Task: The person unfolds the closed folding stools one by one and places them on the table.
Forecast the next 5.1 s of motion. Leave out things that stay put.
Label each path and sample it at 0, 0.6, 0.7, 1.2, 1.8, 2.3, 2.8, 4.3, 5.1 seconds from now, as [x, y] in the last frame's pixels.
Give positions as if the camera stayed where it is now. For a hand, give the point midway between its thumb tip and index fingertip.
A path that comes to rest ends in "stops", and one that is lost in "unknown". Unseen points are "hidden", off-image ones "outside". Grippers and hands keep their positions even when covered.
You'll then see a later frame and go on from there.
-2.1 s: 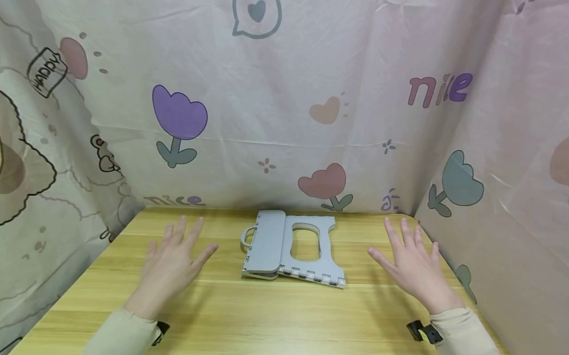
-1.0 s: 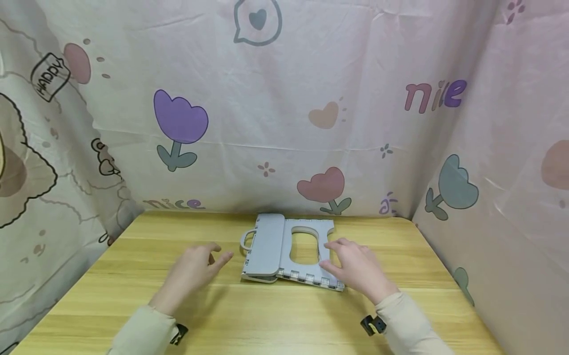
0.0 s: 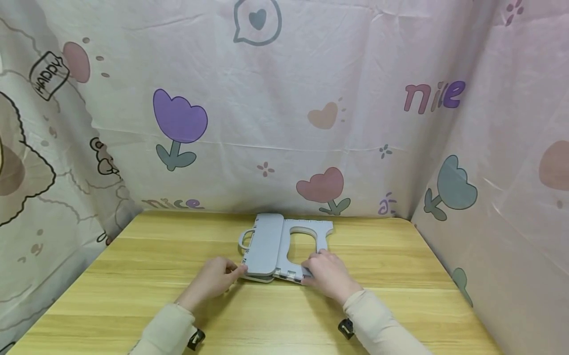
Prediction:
light gray plastic folding stool: [285, 250] [282, 250] [282, 250] [275, 253] [268, 257] [262, 260] [258, 258] [270, 248] [281, 249]
left hand: [238, 275] [237, 271] [236, 271] [230, 276] [221, 280] [214, 285] [210, 280] [239, 247] [263, 248]
right hand: [298, 281] [294, 284] [293, 284] [286, 288] [279, 291] [273, 292] [269, 290] [277, 287] [280, 292]

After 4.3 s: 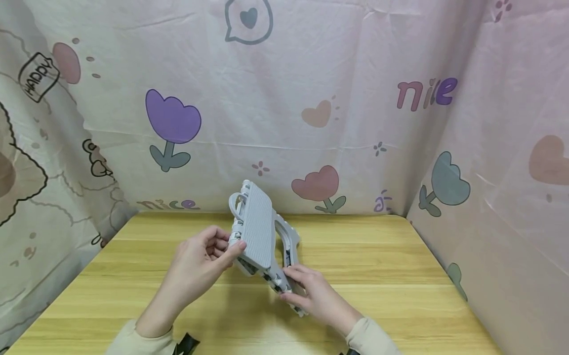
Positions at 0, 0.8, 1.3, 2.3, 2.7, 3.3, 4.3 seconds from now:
light gray plastic folding stool: [265, 247] [276, 248] [285, 251] [290, 251] [291, 251] [295, 254] [299, 257]
left hand: [233, 246] [257, 247] [276, 255] [286, 290] [285, 292] [279, 295] [266, 300]
right hand: [273, 286] [276, 291] [276, 296] [279, 299] [283, 299] [300, 301] [320, 301]

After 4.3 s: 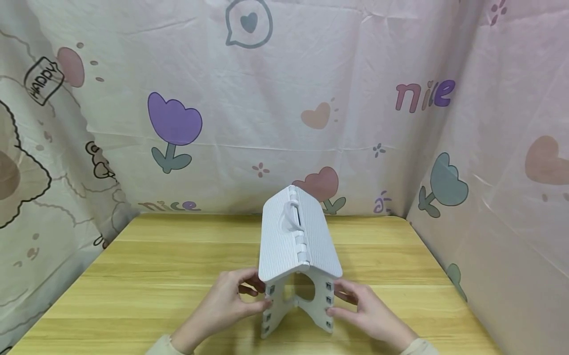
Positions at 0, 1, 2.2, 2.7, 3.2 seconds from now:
left hand: [266, 300] [246, 236] [276, 233] stops
right hand: [320, 301] [345, 237] unknown

